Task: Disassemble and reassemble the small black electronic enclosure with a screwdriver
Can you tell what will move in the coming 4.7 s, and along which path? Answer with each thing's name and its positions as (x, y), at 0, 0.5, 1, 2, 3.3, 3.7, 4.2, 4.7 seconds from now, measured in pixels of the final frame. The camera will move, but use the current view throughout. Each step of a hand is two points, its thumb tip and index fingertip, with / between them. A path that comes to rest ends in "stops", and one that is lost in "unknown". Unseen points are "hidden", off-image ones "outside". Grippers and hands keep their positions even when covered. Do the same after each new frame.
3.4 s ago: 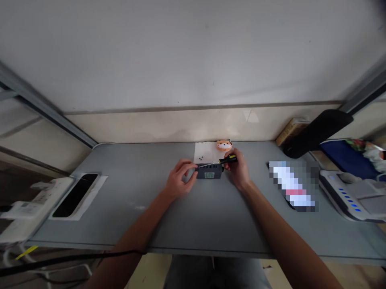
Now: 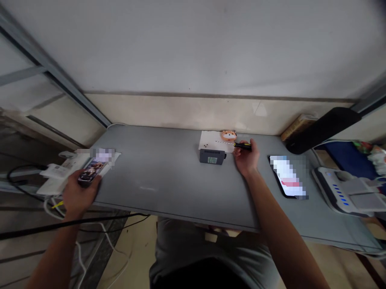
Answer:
black and yellow screwdriver: (238, 144) (238, 145) (238, 145) (228, 145) (242, 150) (241, 150) (242, 150) (228, 144)
right hand: (250, 136)/(243, 144) (251, 136)/(245, 144) (251, 136)/(244, 144) (233, 137)/(228, 144) (264, 132)/(247, 147) (262, 132)/(247, 148) (261, 133)/(248, 148) (235, 137)/(226, 143)

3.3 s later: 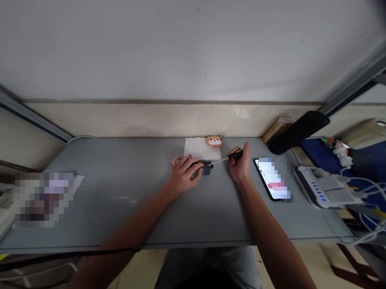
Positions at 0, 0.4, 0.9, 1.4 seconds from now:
black and yellow screwdriver: (229, 157) (227, 158) (228, 158) (214, 153)
left hand: (199, 165)/(202, 166) (199, 166)/(202, 166) (200, 168)/(206, 167) (183, 159)/(191, 156)
right hand: (248, 138)/(233, 154) (246, 138)/(233, 154) (245, 139)/(234, 154) (220, 146)/(211, 151)

